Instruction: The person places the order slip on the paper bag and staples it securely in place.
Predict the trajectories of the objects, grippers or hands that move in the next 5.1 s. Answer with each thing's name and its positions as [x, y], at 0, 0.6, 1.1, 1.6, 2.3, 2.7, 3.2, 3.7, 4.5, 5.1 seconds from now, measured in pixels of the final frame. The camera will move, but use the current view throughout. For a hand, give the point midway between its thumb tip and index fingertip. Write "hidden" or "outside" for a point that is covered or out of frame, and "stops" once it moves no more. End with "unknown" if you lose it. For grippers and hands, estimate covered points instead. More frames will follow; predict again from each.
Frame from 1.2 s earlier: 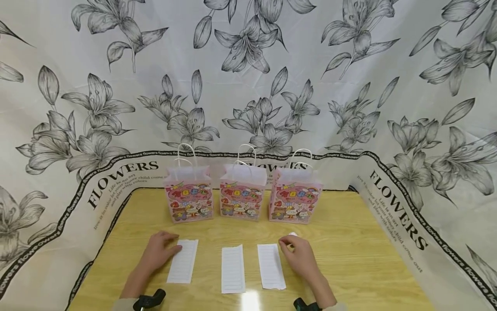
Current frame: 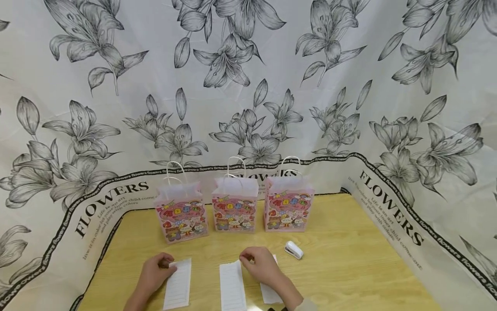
white order slip: [178, 283] [178, 267] [178, 239] [177, 218] [175, 215] [174, 219] [178, 218] stops
pink cartoon paper bag: [182, 214] [182, 214] [182, 214] [182, 214] [183, 215] [181, 221] [182, 223] [181, 225] stops
left hand: [184, 262] [182, 246] [179, 224] [174, 210] [176, 203] [175, 206] [176, 203] [177, 206] stops
right hand: [247, 256] [227, 243] [211, 214] [201, 193] [194, 193] [191, 198] [191, 202] stops

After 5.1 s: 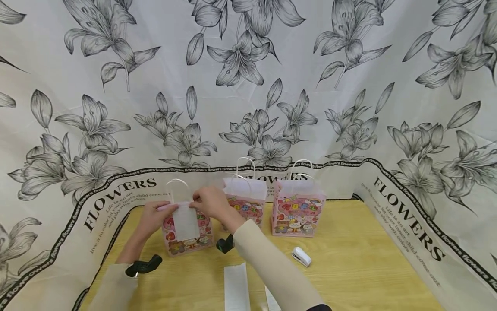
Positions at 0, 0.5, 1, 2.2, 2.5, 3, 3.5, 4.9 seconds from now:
small white stapler: [301, 257] [301, 257] [301, 257] [302, 255] [302, 254] [302, 252] [288, 240] [228, 233]
right hand: [200, 205] [231, 203] [288, 220] [309, 254] [309, 255] [308, 252] [293, 241] [232, 230]

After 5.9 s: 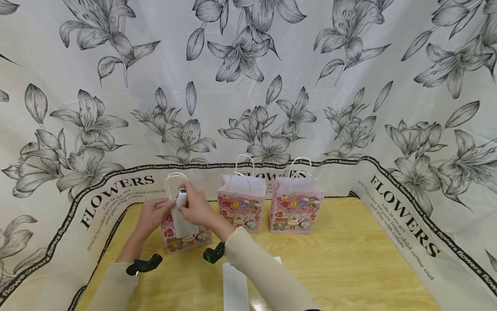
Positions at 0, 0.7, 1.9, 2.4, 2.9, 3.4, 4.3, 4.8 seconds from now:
small white stapler: [182, 198] [180, 198] [181, 200] [181, 201] [182, 200] [200, 198] [252, 226] [284, 244]
left hand: [184, 202] [184, 202] [192, 202] [192, 203] [188, 205] [186, 199] [176, 234] [208, 258]
right hand: [186, 197] [187, 200] [191, 205] [190, 205] [187, 202] [202, 202] [254, 229] [286, 243]

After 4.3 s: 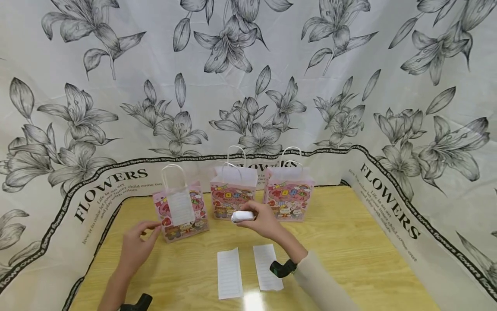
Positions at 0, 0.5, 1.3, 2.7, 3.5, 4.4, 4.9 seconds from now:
white order slip: [229, 273] [229, 273] [229, 274] [227, 245] [231, 201] [229, 204] [233, 202]
small white stapler: [243, 216] [275, 233] [292, 243] stops
left hand: [170, 225] [202, 248] [231, 252] [224, 230] [230, 193] [234, 190] [235, 190]
right hand: [246, 219] [277, 232] [294, 240] [261, 214] [259, 183] [253, 183] [250, 189]

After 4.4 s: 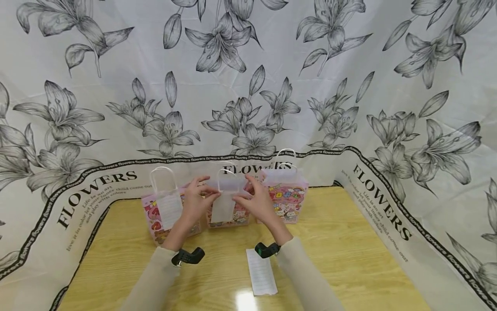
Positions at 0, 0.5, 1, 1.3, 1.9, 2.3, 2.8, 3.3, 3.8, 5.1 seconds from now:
small white stapler: [285, 252] [285, 252] [285, 252] [285, 252] [285, 252] [285, 252] [287, 251] [288, 251] [284, 234] [241, 204]
pink cartoon paper bag: [229, 204] [229, 208] [229, 209] [229, 210] [227, 213] stops
right hand: [246, 185] [244, 191] [242, 194] [242, 192] [241, 193] [250, 190] [289, 233] [292, 248] [289, 230] [242, 201]

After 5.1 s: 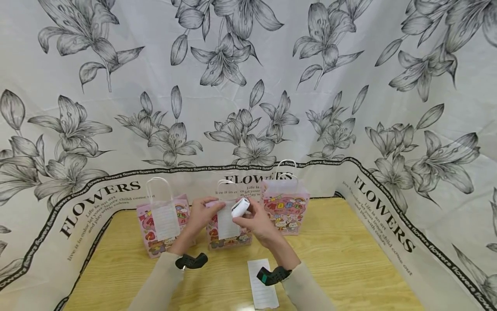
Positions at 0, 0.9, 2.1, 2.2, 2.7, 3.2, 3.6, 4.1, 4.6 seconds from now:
small white stapler: [241, 208] [230, 202] [229, 203] [229, 202] [228, 203] [227, 204] [227, 203] [226, 200] [229, 203]
right hand: [243, 209] [235, 201] [235, 207] stops

